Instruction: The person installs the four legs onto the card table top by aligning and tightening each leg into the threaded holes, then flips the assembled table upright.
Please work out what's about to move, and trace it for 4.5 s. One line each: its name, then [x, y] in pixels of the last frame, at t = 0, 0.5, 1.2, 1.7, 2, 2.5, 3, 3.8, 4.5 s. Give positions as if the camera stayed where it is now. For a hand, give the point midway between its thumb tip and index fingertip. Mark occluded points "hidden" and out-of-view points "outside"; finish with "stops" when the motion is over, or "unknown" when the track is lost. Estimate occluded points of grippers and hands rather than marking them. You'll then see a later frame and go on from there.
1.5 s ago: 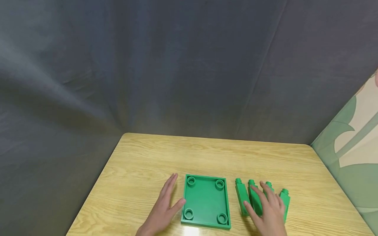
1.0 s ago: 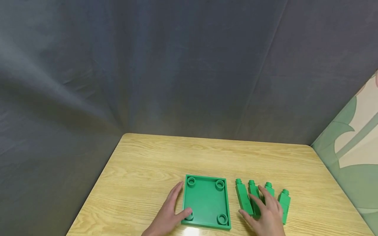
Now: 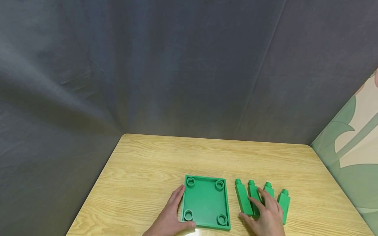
green plastic table leg: [243, 197] [241, 198] [242, 199] [245, 199] [244, 200] [247, 197] [247, 197] [219, 183] [199, 171]
right hand: [249, 208] [247, 210] [249, 209] [254, 206] [253, 204] [253, 197] [255, 193] [224, 178] [202, 164]

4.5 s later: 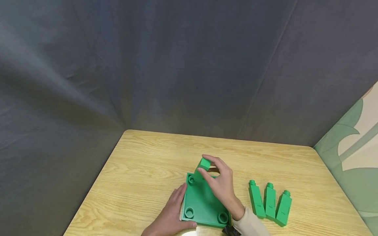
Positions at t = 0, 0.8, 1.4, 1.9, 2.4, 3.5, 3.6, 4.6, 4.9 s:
green plastic table leg: [201, 170] [195, 170] [193, 172] stops
right hand: [205, 163] [197, 164] [195, 165] [200, 165] [199, 167] stops

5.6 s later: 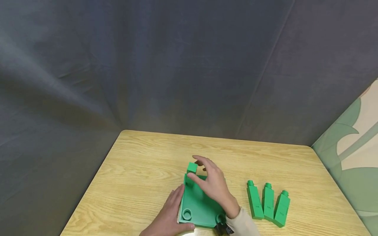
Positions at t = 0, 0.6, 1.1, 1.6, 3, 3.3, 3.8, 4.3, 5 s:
right hand: [195, 166] [195, 168] [196, 169] [195, 168] [196, 168] [196, 170] [196, 170] [205, 168] [250, 186]

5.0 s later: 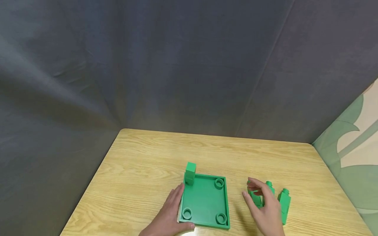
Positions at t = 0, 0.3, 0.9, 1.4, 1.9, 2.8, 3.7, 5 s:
right hand: [250, 185] [265, 190] [265, 195] [262, 199] [257, 201] [253, 205] [252, 206] [268, 199]

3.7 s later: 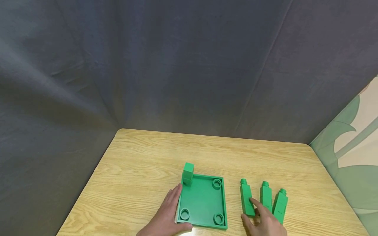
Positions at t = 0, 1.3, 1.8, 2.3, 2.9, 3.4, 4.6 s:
green plastic table leg: [247, 198] [249, 198] [252, 202] [246, 193] [232, 182] [225, 174] [218, 177]
right hand: [250, 207] [266, 199] [265, 199] [259, 190] [242, 174] [233, 164] [224, 168]

